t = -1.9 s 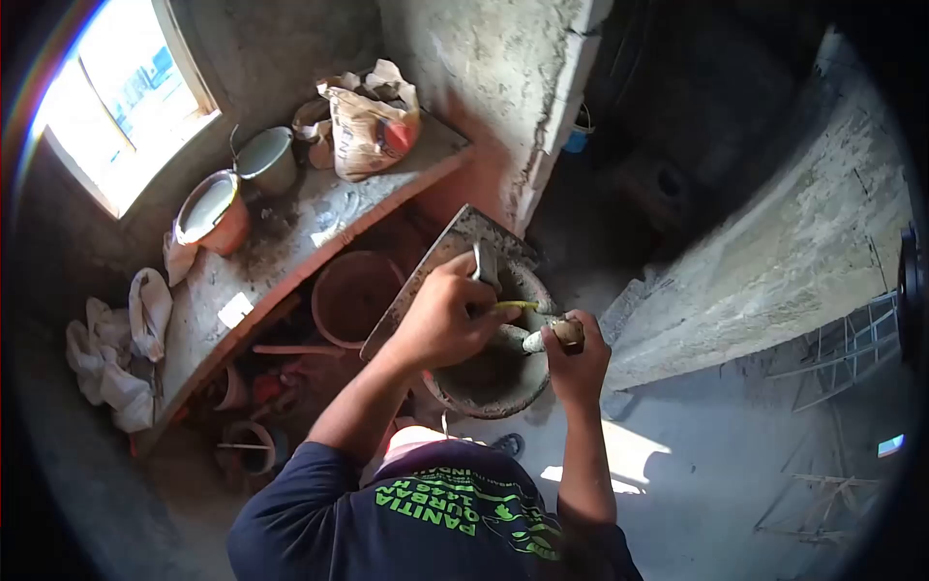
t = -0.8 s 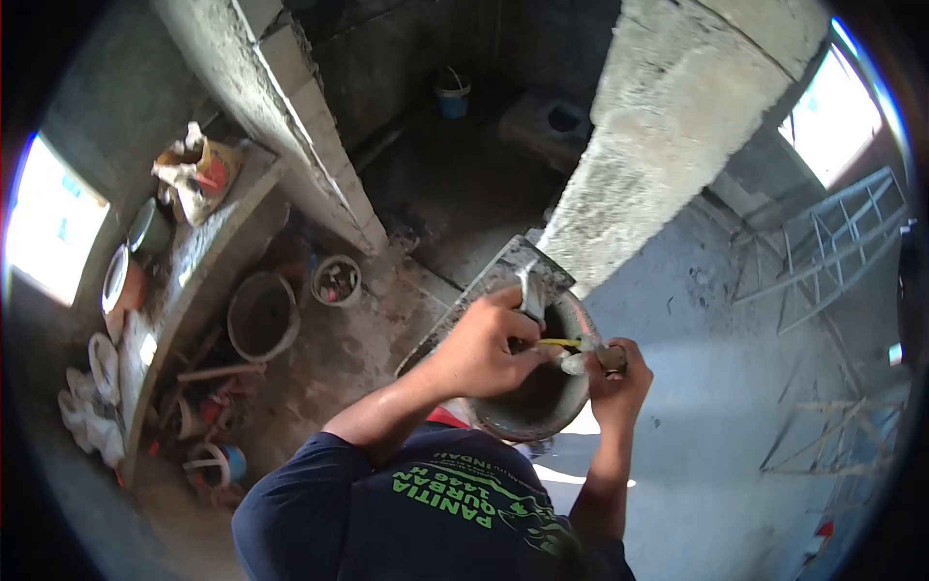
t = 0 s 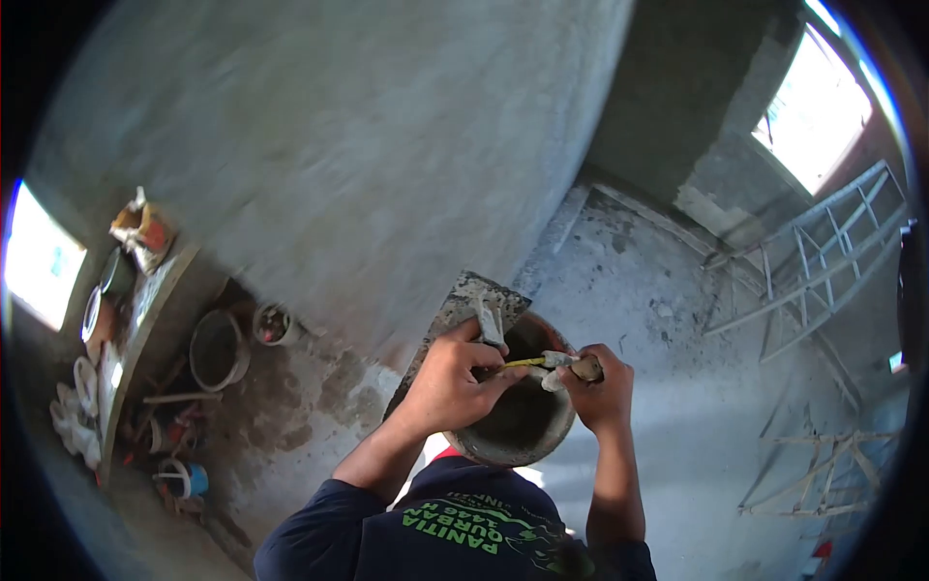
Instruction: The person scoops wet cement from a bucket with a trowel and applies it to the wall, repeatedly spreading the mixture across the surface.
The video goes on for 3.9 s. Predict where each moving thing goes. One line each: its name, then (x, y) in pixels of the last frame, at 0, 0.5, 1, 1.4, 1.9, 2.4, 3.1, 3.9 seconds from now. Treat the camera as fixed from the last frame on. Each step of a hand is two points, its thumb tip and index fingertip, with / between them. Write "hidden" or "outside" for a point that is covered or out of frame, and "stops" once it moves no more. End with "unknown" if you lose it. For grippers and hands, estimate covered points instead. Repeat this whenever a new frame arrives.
cement bucket with yellow handle: (511, 398) (624, 275) (702, 207) (725, 165) (729, 137) (718, 128) (690, 110) (678, 87)
pointed trowel with wooden handle: (549, 381) (644, 270) (706, 207) (727, 174) (730, 154) (715, 155) (692, 138) (680, 124)
rectangular plastering float: (459, 331) (598, 204) (680, 151) (713, 124) (713, 114) (699, 107) (672, 91) (656, 69)
left hand: (515, 374)/(504, 366) (638, 236)/(628, 234) (700, 174)/(693, 174) (730, 145)/(724, 142) (727, 131)/(722, 129) (713, 122)/(709, 121) (689, 103)/(682, 103) (671, 79)/(665, 80)
right hand: (563, 370)/(580, 360) (653, 261)/(663, 259) (707, 202)/(712, 197) (732, 171)/(736, 169) (734, 158)/(738, 159) (730, 165)/(727, 161) (702, 143)/(698, 146) (688, 130)/(691, 135)

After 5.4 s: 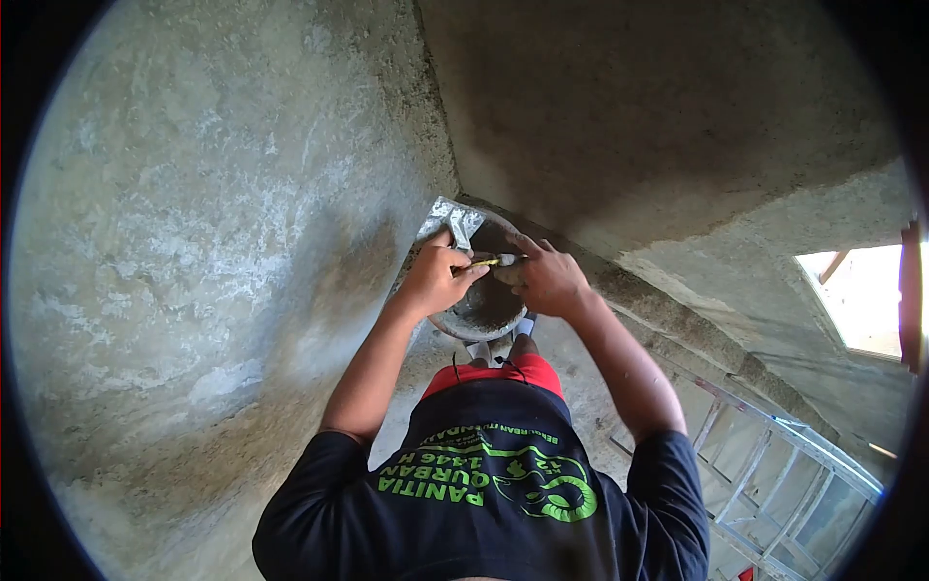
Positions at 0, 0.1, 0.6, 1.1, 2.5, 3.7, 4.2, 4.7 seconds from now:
cement bucket with yellow handle: (479, 288) (480, 283) (503, 261) (585, 257) (583, 263) (563, 281) (580, 240) (577, 229)
pointed trowel with wooden handle: (504, 275) (502, 271) (497, 264) (569, 248) (590, 281) (557, 269) (567, 216) (571, 207)
rectangular plastering float: (444, 235) (439, 232) (435, 234) (465, 232) (495, 226) stops
left hand: (481, 271)/(469, 265) (477, 268)/(466, 262) (471, 254)/(460, 253) (495, 230)/(491, 244) (577, 258)/(572, 253) (453, 267)/(473, 251) (500, 284)/(531, 287) (486, 243)/(478, 206)
right hand: (518, 286)/(525, 265) (518, 290)/(526, 269) (519, 287)/(540, 279) (595, 279)/(616, 278) (602, 300)/(622, 297) (603, 310)/(636, 306) (627, 252)/(668, 248) (630, 232)/(663, 225)

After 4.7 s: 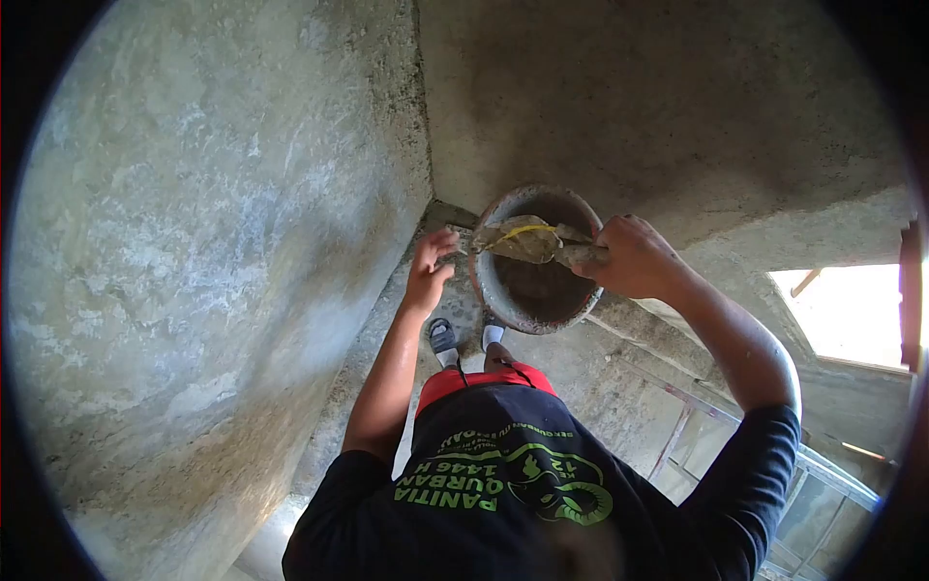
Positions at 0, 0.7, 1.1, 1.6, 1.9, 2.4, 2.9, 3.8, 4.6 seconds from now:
cement bucket with yellow handle: (537, 261) (546, 277) (552, 273) (495, 280) (476, 286) (447, 287) (478, 279) (537, 264) (544, 261)
pointed trowel with wooden handle: (533, 243) (543, 277) (584, 254) (534, 227) (538, 251) (456, 297) (447, 285) (527, 286) (557, 278)
left hand: (455, 266)/(449, 233) (500, 259)/(498, 268) (512, 262)/(504, 269) (450, 274)/(447, 281) (430, 289)/(428, 298) (397, 283)/(390, 298) unknown
right hand: (582, 265)/(611, 258) (597, 303)/(622, 287) (620, 265)/(634, 251) (552, 211)/(546, 201) (584, 271)/(590, 259) (496, 332)/(507, 326) (498, 323)/(503, 299) (575, 287)/(574, 282) (615, 282)/(594, 302)

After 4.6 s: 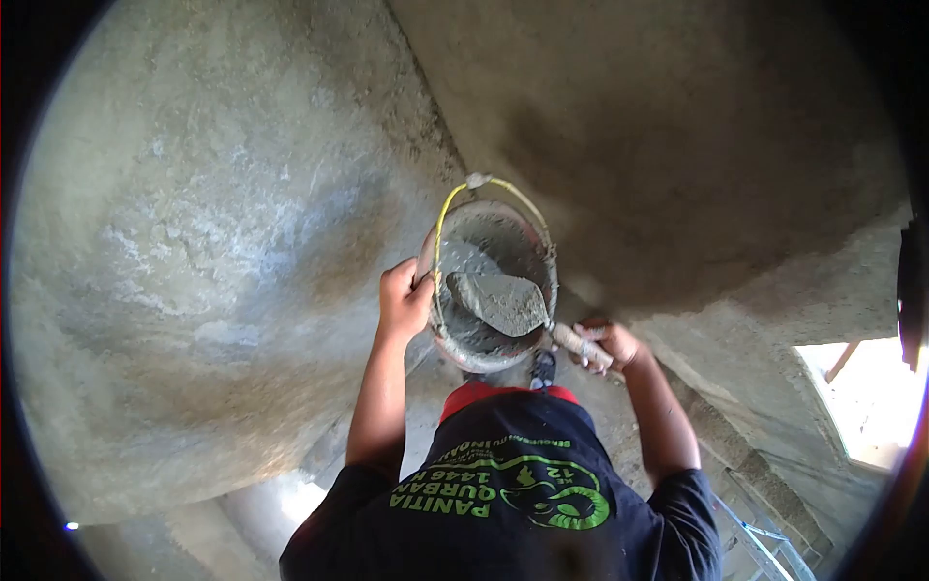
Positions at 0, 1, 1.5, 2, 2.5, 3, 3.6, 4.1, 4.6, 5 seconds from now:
cement bucket with yellow handle: (488, 286) (497, 287) (492, 284) (493, 280) (497, 287) (505, 284) (511, 285) (511, 286) (526, 290) (549, 305)
pointed trowel with wooden handle: (515, 309) hidden hidden hidden hidden (850, 116) (825, 195) hidden hidden hidden
left hand: (431, 275)/(423, 283) (451, 262)/(445, 266) (444, 262)/(437, 266) (443, 261)/(438, 264) (452, 261)/(445, 265) (455, 264)/(447, 267) (462, 267)/(455, 272) (463, 266)/(456, 269) (479, 268)/(471, 273) (504, 283)/(494, 287)

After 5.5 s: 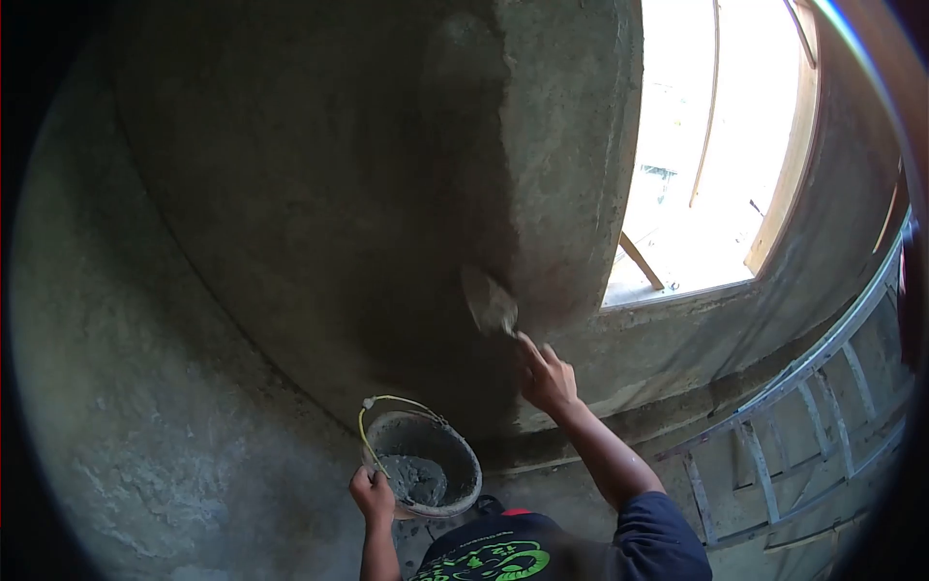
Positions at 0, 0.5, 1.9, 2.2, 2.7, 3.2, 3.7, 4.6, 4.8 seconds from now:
cement bucket with yellow handle: (421, 465) (393, 492) (412, 446) (416, 464) (411, 480) stops
pointed trowel with wooden handle: (493, 308) (421, 492) (453, 370) (443, 156) (449, 245) (453, 190) (452, 187) (440, 125) (426, 114)
left hand: (376, 475)/(373, 481) (353, 496)/(350, 504) (369, 456)/(368, 466) (374, 468)/(372, 477) (374, 485)/(372, 492) stops
right hand: (523, 369)/(524, 336) (479, 477)/(470, 466) (524, 406)/(488, 400) (477, 252)/(475, 211) (500, 306)/(483, 270) (527, 248)/(501, 211) (518, 243)/(497, 210) (498, 189)/(477, 148) (500, 177)/(474, 138)

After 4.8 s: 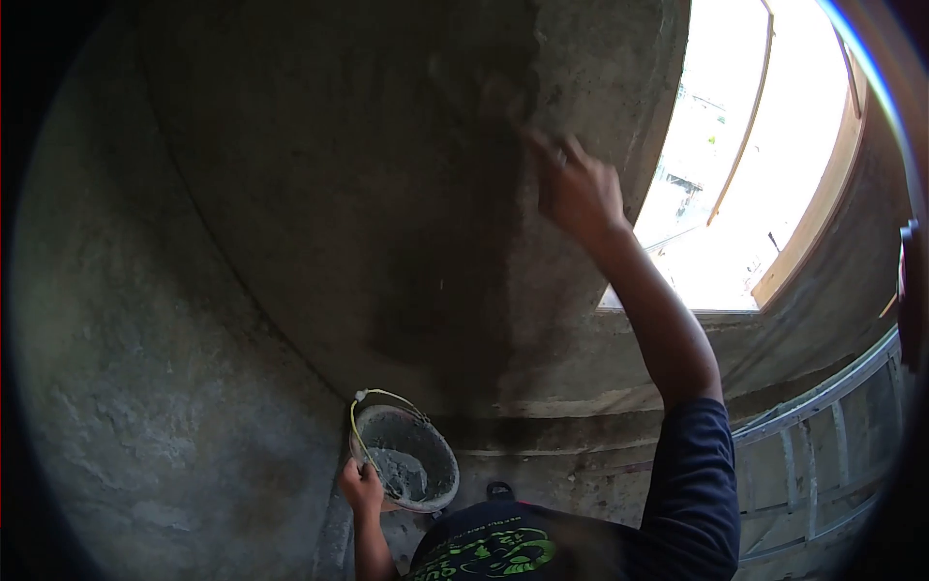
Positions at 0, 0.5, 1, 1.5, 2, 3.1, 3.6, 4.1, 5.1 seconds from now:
cement bucket with yellow handle: (404, 459) (405, 458) (406, 458) (405, 458) (404, 458) (378, 455) (383, 457) (380, 454) (409, 458)
pointed trowel with wooden handle: (486, 94) (518, 126) (494, 87) (507, 125) (497, 139) (401, 474) (408, 483) (416, 479) (481, 159)
left hand: (364, 466)/(359, 473) (366, 465)/(361, 475) (367, 464)/(363, 472) (367, 468)/(360, 477) (364, 467)/(360, 476) (346, 459)/(336, 471) (347, 458)/(342, 467) (347, 451)/(339, 461) (368, 462)/(363, 470)
right hand: (550, 175)/(532, 130) (570, 207)/(552, 162) (551, 165)/(543, 117) (565, 213)/(549, 164) (531, 242)/(527, 192) (432, 452)/(430, 449) (443, 460)/(448, 467) (456, 467)/(456, 481) (536, 240)/(532, 202)

